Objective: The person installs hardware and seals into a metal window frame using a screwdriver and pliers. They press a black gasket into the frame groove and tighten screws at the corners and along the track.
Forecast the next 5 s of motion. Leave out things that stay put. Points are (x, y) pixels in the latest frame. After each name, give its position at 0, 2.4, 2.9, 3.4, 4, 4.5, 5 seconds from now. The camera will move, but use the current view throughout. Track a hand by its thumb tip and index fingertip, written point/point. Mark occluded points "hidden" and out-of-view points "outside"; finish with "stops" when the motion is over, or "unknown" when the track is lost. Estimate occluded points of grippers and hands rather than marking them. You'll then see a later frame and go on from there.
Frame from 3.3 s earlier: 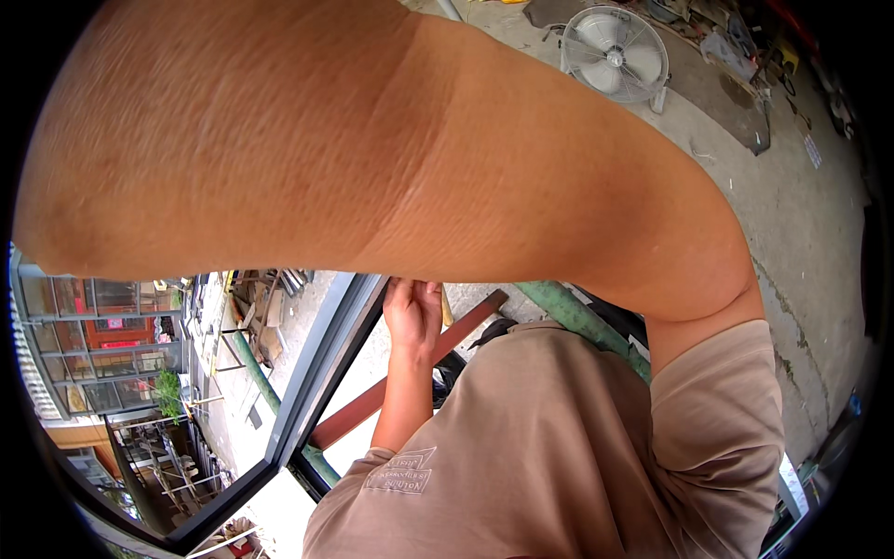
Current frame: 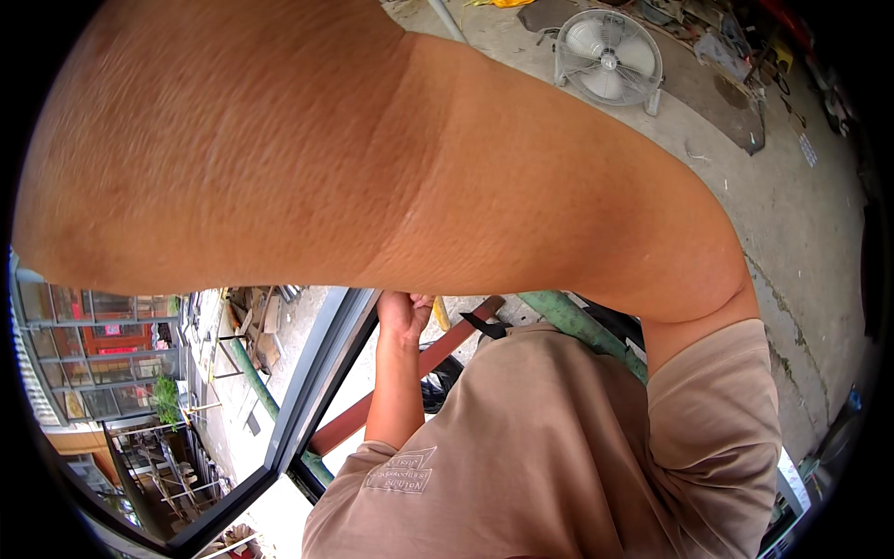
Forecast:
yellow-handled screwdriver: hidden (459, 306) (463, 328) (415, 412) (355, 480) (380, 476) (346, 445)
pliers with yellow and black handles: hidden hidden hidden hidden (351, 458) (384, 409) (343, 421)
left hand: (399, 260)/(411, 265) (434, 309)/(454, 333) (435, 334)/(463, 355) (424, 415)/(416, 431) (357, 485)/(360, 486) (367, 468)/(370, 461) (341, 456)/(366, 443)

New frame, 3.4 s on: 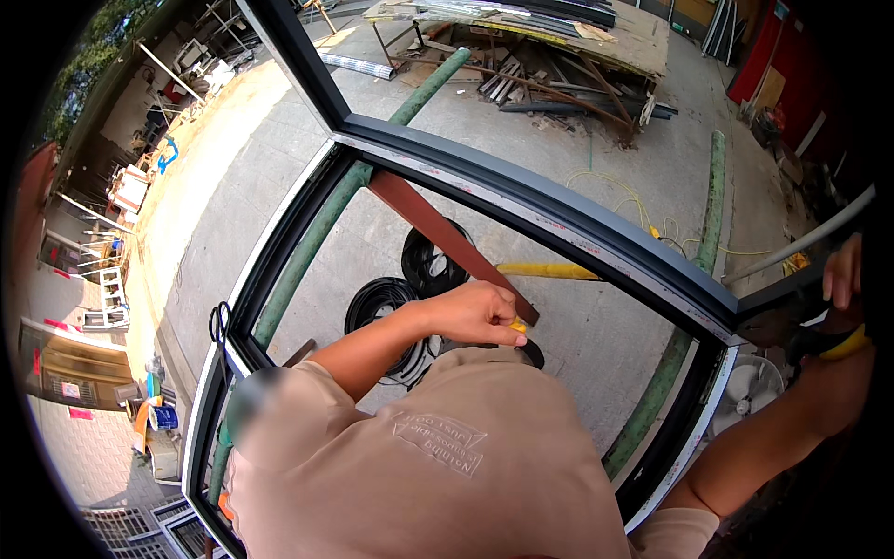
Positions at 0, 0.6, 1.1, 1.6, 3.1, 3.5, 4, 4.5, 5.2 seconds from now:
yellow-handled screwdriver: (518, 328) (368, 239) (370, 259) (417, 223) (367, 216) (319, 195) (332, 217) (333, 219) (333, 232)
pliers with yellow and black handles: hidden (443, 261) (469, 261) (443, 213) (428, 178) (413, 168) (407, 165) (415, 167) (413, 183)
left hand: (522, 342)/(489, 328) (365, 246)/(358, 244) (378, 244)/(385, 244) (408, 224)/(422, 245) (363, 217)/(371, 218) (316, 155)/(320, 163) (341, 170)/(336, 164) stops

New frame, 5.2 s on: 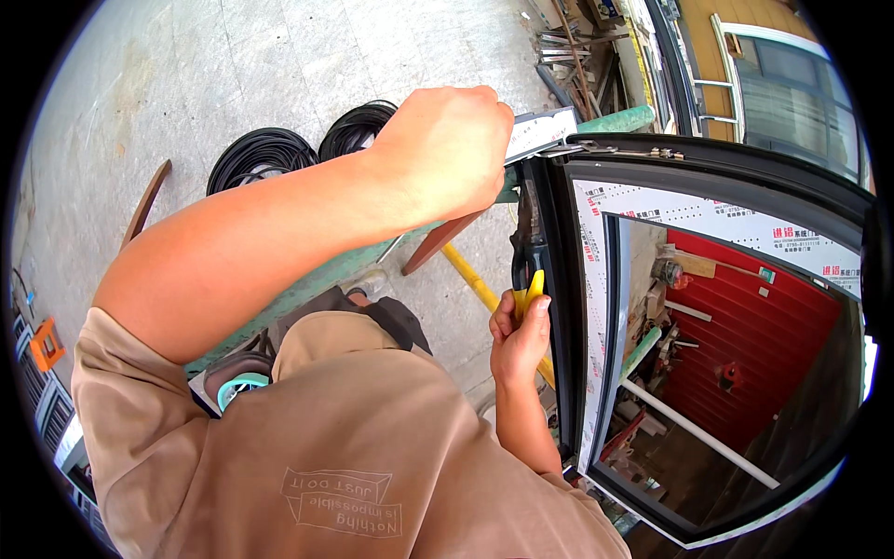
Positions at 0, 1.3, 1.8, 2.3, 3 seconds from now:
yellow-handled screwdriver: (391, 247) hidden (472, 286) (499, 315) (524, 262)
pliers with yellow and black handles: (528, 257) (450, 300) (437, 338) (459, 342) hidden
metal window sash with printed film: (601, 321) (601, 321) (601, 321) (601, 321) (619, 365)
left hand: (484, 167)/(477, 138) (447, 254)/(437, 266) (465, 298)/(463, 312) (511, 335)/(515, 301) unknown
right hand: (550, 295)/(516, 292) (447, 344)/(497, 309) (480, 337)/(488, 283) (479, 324)/(491, 282) (543, 257)/(530, 233)

